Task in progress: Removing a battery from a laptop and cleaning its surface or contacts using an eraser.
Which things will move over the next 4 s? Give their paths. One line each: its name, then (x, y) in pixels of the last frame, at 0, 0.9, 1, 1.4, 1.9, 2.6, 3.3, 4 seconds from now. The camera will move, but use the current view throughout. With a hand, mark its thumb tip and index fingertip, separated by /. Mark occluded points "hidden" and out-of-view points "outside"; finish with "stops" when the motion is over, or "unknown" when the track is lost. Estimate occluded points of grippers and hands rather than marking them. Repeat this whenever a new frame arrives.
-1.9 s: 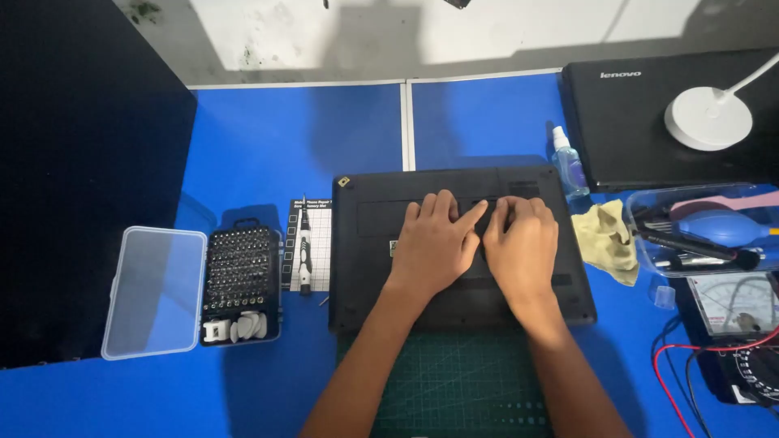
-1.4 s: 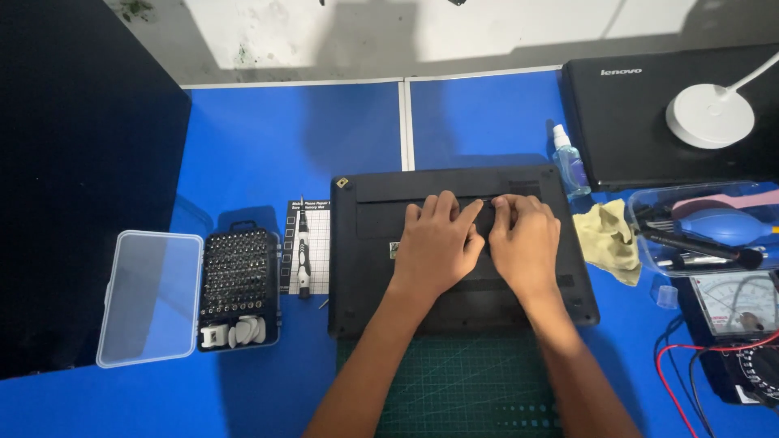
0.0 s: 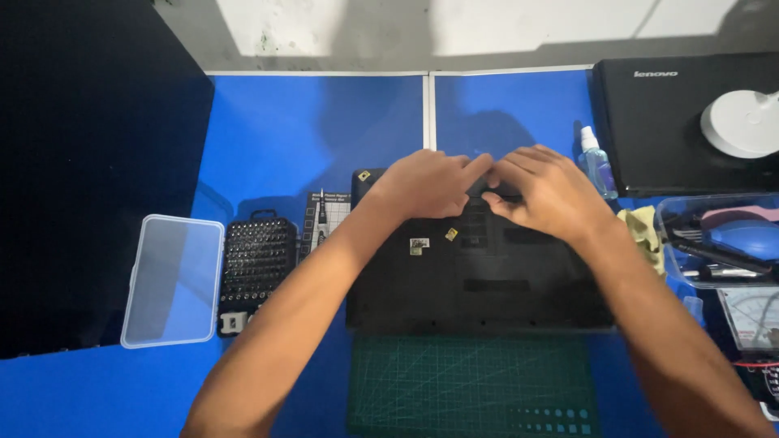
black laptop battery: (477, 185) (477, 178) (478, 176) (454, 158) (476, 110) (485, 194) (530, 214) (688, 235)
left hand: (465, 195)/(486, 161) (460, 200)/(482, 142) (461, 198)/(482, 148) (485, 176)/(485, 139) (495, 127)/(479, 105) (505, 171)/(485, 180) (533, 185)/(512, 190) (655, 215)/(626, 219)
right hand: (482, 195)/(495, 188) (493, 206)/(487, 174) (496, 195)/(493, 175) (504, 157)/(507, 143) (519, 151)/(539, 125) (500, 190)/(502, 176) (535, 205)/(539, 189) (690, 230)/(670, 209)

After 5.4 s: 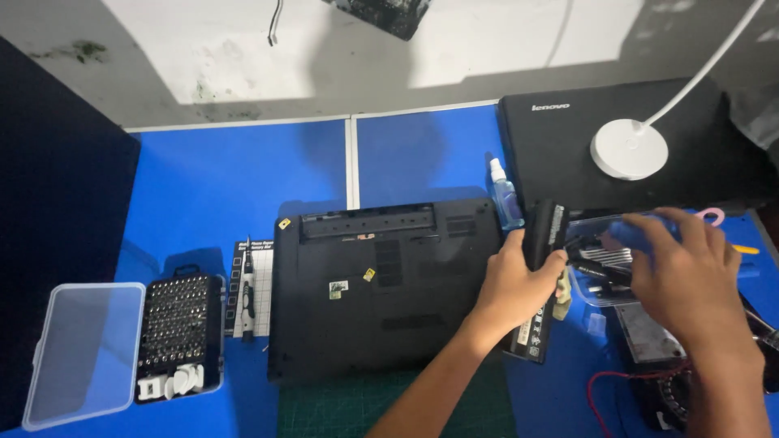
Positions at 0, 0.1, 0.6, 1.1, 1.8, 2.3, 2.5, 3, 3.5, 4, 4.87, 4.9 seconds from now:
black laptop battery: (538, 282) (538, 282) (556, 283) (542, 280) (431, 275) (385, 272) (391, 271) (383, 261) (379, 256) (383, 255) (389, 254) (389, 254)
pink cleaning brush: (694, 219) (694, 219) (682, 224) (664, 239) (513, 227) (473, 216) (477, 201) (468, 196) (466, 201) (466, 185) (457, 211) (460, 208)
blue rubber air blower: (638, 235) (633, 245) (619, 255) stops
left hand: (560, 251)/(553, 255) (563, 253)/(552, 258) (583, 254)/(571, 253) (557, 250)/(556, 247) (436, 251)/(451, 224) (388, 237)/(408, 216) (393, 249)/(411, 215) (392, 239)/(401, 212) (388, 237)/(401, 209) (394, 265)/(411, 225) (404, 271)/(411, 224) (403, 270)/(411, 224)
right hand: (639, 260)/(632, 219) (633, 272)/(616, 233) (652, 242)/(639, 212) (645, 231)/(653, 237) (503, 225)/(492, 237) (443, 234)/(435, 202) (454, 221)/(455, 209) (438, 218)/(439, 206) (436, 224)/(436, 211) (440, 208)/(436, 195) (430, 231)/(434, 228) (429, 233)/(431, 228)

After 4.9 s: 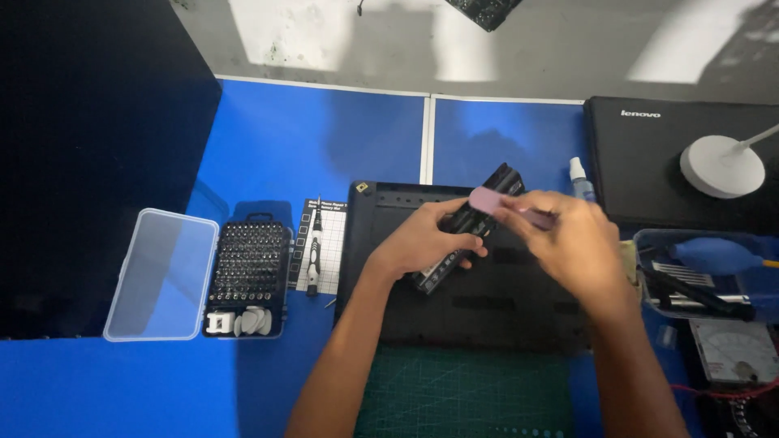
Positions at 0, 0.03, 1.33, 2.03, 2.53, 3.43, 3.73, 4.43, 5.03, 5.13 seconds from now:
pink cleaning brush: (509, 208) (513, 205) (552, 174) (545, 185) (531, 188) (519, 203) (514, 207) (501, 213) (513, 204) (524, 198)
left hand: (484, 246)/(490, 204) (483, 246)/(491, 204) (488, 251)/(501, 212) (486, 256)/(505, 212) (484, 255)/(502, 221) (486, 258)/(497, 235) (485, 256)/(485, 248) (486, 255)/(479, 254) (487, 258)/(487, 245) (486, 258)/(491, 243)
right hand: (514, 212)/(517, 211) (513, 214)/(514, 210) (547, 184)/(557, 165) (537, 190)/(548, 176) (518, 194)/(536, 180) (514, 213)/(520, 202) (503, 211)/(513, 205) (493, 222)/(496, 207) (507, 212)/(513, 197) (514, 206)/(526, 196)

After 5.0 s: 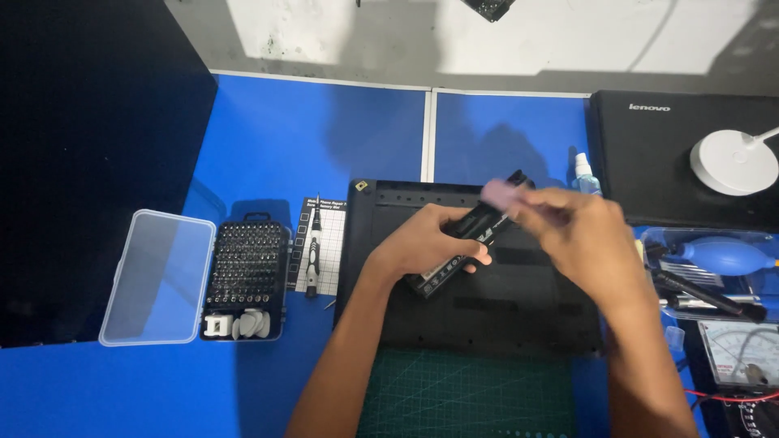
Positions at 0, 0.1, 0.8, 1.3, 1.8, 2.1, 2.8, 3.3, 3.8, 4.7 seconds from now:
pink cleaning brush: (516, 202) (527, 196) (534, 192) (536, 192) (517, 208) (513, 207) (515, 207) (531, 194) (514, 207) (509, 215)
right hand: (510, 211)/(515, 195) (517, 205)/(529, 194) (528, 200)/(543, 187) (523, 197)/(543, 190) (509, 215)/(513, 205) (504, 217)/(508, 202) (513, 214)/(513, 203) (528, 205)/(533, 192) (497, 209)/(510, 207) (510, 225)/(505, 215)

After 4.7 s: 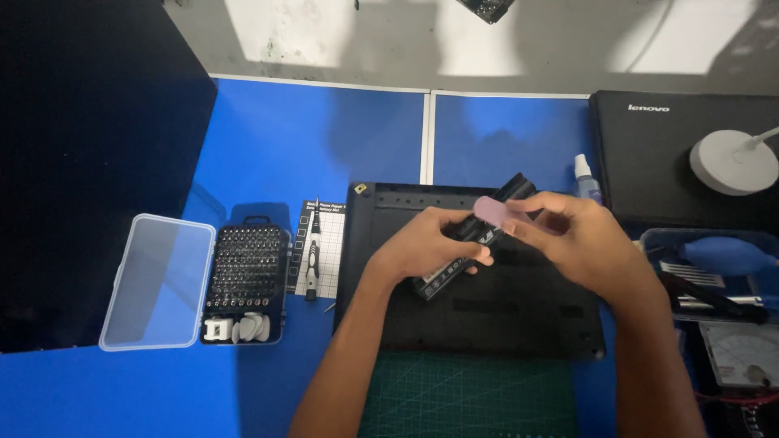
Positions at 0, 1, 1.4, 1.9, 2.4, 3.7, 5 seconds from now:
pink cleaning brush: (509, 217) (520, 209) (508, 223) (514, 216) (518, 220) (521, 218) (536, 208)
left hand: (491, 257)/(487, 251) (472, 209)/(478, 235) (468, 199)/(486, 237) (463, 186)/(503, 227) (462, 188)/(504, 221) (493, 255)/(483, 226) (490, 247)/(479, 227)
right hand: (510, 227)/(505, 216) (520, 216)/(515, 206) (509, 231)/(504, 226) (514, 223)/(515, 213) (513, 229)/(516, 216) (520, 227)/(510, 212) (536, 214)/(530, 205)

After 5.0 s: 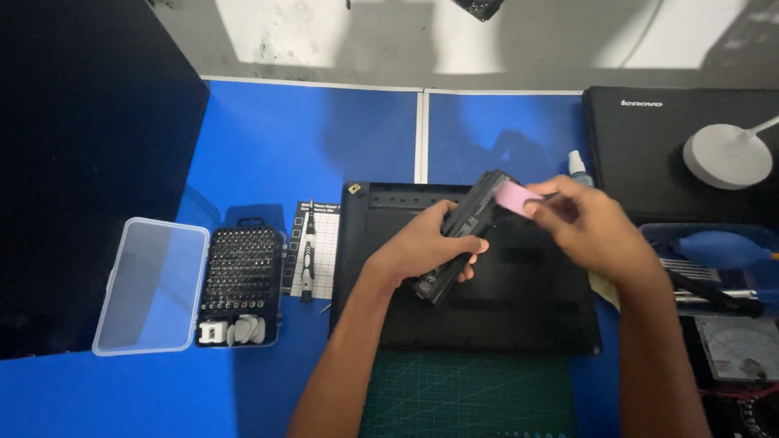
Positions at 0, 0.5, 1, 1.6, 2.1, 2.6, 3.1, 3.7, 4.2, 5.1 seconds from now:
black laptop battery: (463, 236) (465, 234) (465, 236) (465, 233) (470, 230) (468, 232) (470, 235) (478, 234) (479, 239) (497, 237)
pink cleaning brush: (531, 204) (531, 212) (527, 215) (535, 192) (540, 182) (533, 193) (534, 194) (546, 185) (538, 191) (526, 200)
left hand: (485, 245)/(475, 225) (483, 241)/(473, 221) (483, 241)/(473, 223) (487, 241)/(477, 218) (486, 221)/(484, 196) (489, 240)/(488, 206) (489, 251)/(495, 205) (489, 254)/(495, 208) (478, 258)/(500, 214) (483, 253)/(500, 224)
right hand: (531, 211)/(525, 202) (536, 218)/(524, 206) (527, 218)/(520, 208) (535, 198)/(530, 178) (541, 183)/(544, 168) (534, 200)/(528, 190) (530, 199)/(530, 187) (545, 188)/(552, 179) (546, 194)/(545, 180) (533, 217)/(520, 191)

